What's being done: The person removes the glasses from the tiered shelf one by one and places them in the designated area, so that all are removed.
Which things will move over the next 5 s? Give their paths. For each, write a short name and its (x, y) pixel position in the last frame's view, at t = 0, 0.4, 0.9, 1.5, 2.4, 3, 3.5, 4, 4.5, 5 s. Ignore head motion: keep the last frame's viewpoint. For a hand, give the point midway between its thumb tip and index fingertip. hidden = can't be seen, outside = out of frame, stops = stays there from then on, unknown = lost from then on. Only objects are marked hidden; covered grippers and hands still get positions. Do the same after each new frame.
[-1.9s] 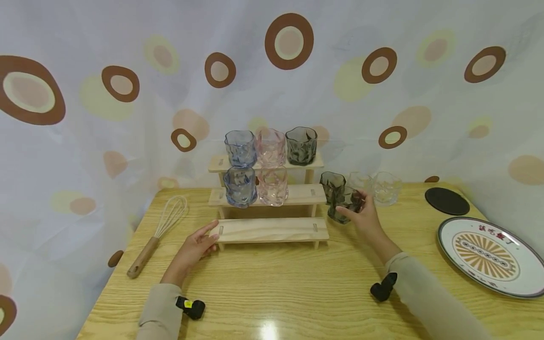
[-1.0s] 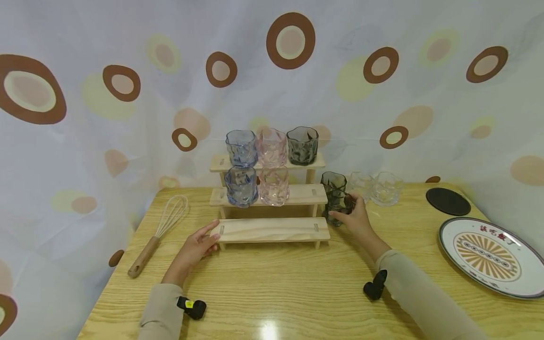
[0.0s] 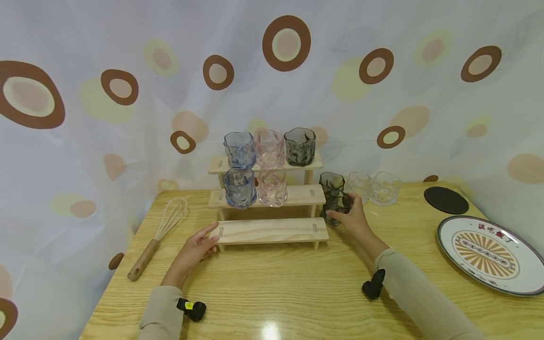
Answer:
pink glass: (271, 188) (271, 188) (271, 188) (271, 188) (271, 188) (271, 187) (272, 188) (273, 188) (279, 189) (299, 196)
right hand: (341, 200) (343, 199) (348, 193) (344, 184) (296, 184) (283, 177) (281, 175) (281, 175) (285, 177) (305, 184)

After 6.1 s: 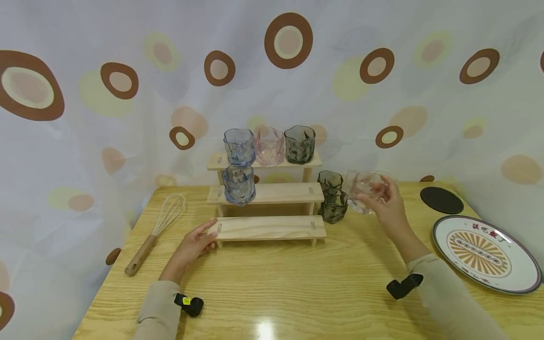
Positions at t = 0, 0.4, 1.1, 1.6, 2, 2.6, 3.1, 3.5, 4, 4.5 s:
pink glass: (366, 194) (371, 197) (365, 204) stops
right hand: (371, 182) (376, 187) (370, 196) (367, 197) (367, 197) (368, 197) (369, 196) (371, 192) (367, 185) (328, 188)

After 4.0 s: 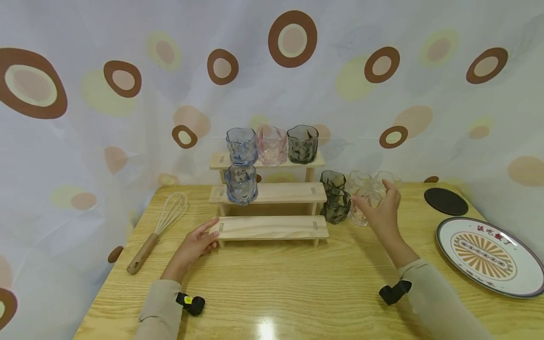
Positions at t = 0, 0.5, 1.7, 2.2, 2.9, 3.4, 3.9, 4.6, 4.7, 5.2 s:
blue glass: (241, 184) (241, 184) (241, 184) (241, 183) (242, 184) (242, 184) (251, 188) (282, 196) (289, 196) (339, 201)
right hand: (370, 186) (331, 188) (259, 181) (253, 174) (250, 173) (250, 173) (258, 176) (290, 185) (297, 185) (345, 191)

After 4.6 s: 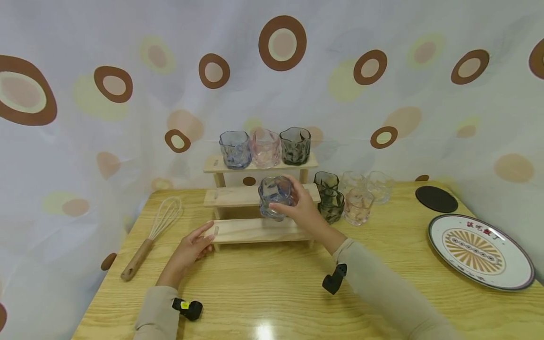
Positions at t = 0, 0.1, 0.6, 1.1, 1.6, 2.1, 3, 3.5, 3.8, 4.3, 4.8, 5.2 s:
blue glass: (276, 197) (284, 198) (332, 201) (368, 204) (403, 200) (399, 206) (389, 206) (389, 207) (389, 206) (387, 206) (386, 202) (386, 202)
right hand: (284, 186) (291, 186) (338, 190) (375, 194) (410, 189) (405, 196) (395, 197) (395, 199) (395, 198) (400, 198) (406, 184) (379, 163)

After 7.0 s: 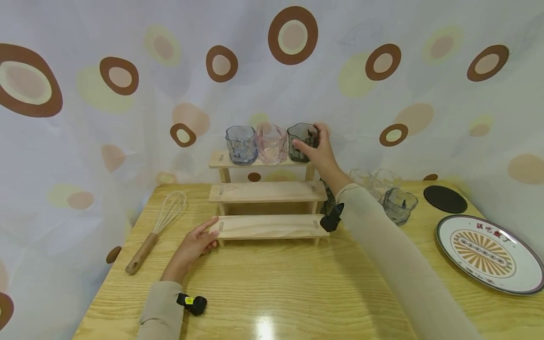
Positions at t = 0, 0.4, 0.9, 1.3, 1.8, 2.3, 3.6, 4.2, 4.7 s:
dark green glass: (303, 143) (303, 143) (306, 144) (319, 146) (344, 155) (366, 178) (352, 228) (348, 227) (346, 227)
right hand: (310, 132) (309, 133) (310, 135) (325, 137) (349, 145) (372, 166) (358, 215) (355, 216) (353, 217)

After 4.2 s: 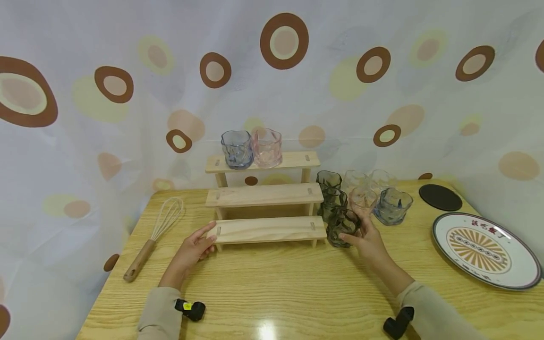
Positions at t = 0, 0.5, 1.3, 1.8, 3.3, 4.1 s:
right hand: (351, 217) (349, 217) (350, 217) (360, 209) (287, 145) (272, 136)

